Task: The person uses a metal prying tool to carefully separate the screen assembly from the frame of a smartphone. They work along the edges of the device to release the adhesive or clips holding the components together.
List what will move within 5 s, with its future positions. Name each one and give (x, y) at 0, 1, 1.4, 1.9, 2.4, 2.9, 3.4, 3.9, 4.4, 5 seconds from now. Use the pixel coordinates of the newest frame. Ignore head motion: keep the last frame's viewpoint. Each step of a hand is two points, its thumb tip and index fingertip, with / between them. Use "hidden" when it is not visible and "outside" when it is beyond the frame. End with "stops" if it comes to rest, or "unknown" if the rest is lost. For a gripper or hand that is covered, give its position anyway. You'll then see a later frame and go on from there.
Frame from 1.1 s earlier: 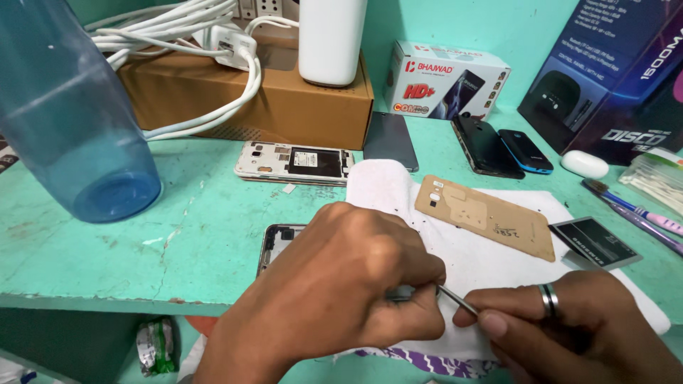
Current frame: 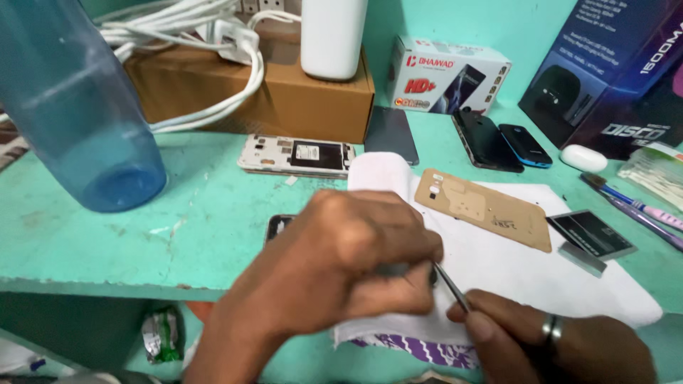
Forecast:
thin metal prying tool: (446, 281) (433, 237) (451, 292) (445, 302) (373, 221) (366, 215) (395, 229) (348, 208) (361, 213) (361, 223)
left hand: (428, 293)/(434, 264) (425, 241)/(416, 235) (457, 293)/(427, 292) (457, 300)/(432, 293) (432, 292)/(421, 283) (408, 283)/(421, 271) (402, 262)/(414, 254) (363, 261)/(403, 247) (390, 277)/(417, 267) (393, 258)/(404, 251)
right hand: (476, 323)/(463, 310) (467, 282)/(460, 251) (473, 302)/(463, 275) (474, 317)/(465, 292) (474, 298)/(469, 299) (484, 263)/(477, 252) (481, 220)/(483, 218) (471, 255)/(454, 224) (449, 256)/(440, 274) (437, 248)/(437, 239)

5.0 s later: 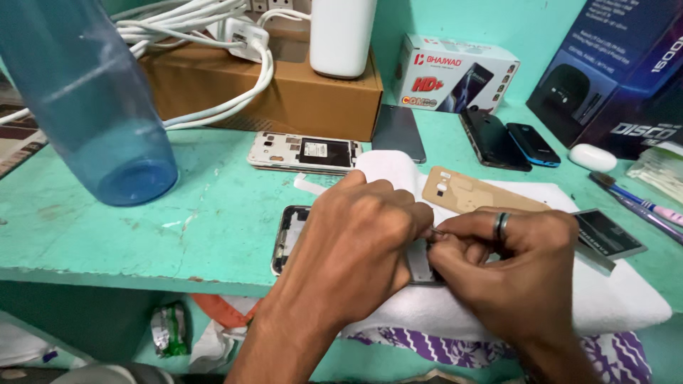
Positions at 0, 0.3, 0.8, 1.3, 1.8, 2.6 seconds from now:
thin metal prying tool: (368, 210) (368, 208) (372, 208) (370, 206) (364, 197) (381, 211)
left hand: (399, 244)/(411, 237) (405, 244)/(411, 236) (404, 250)/(413, 245) (408, 251)/(418, 242) (387, 255)/(405, 232) (395, 267)/(410, 255)
right hand: (443, 236)/(443, 227) (448, 231)/(449, 226) (453, 241)/(451, 255) (452, 241)/(458, 250) (495, 224)/(480, 237) (460, 256)/(459, 274)

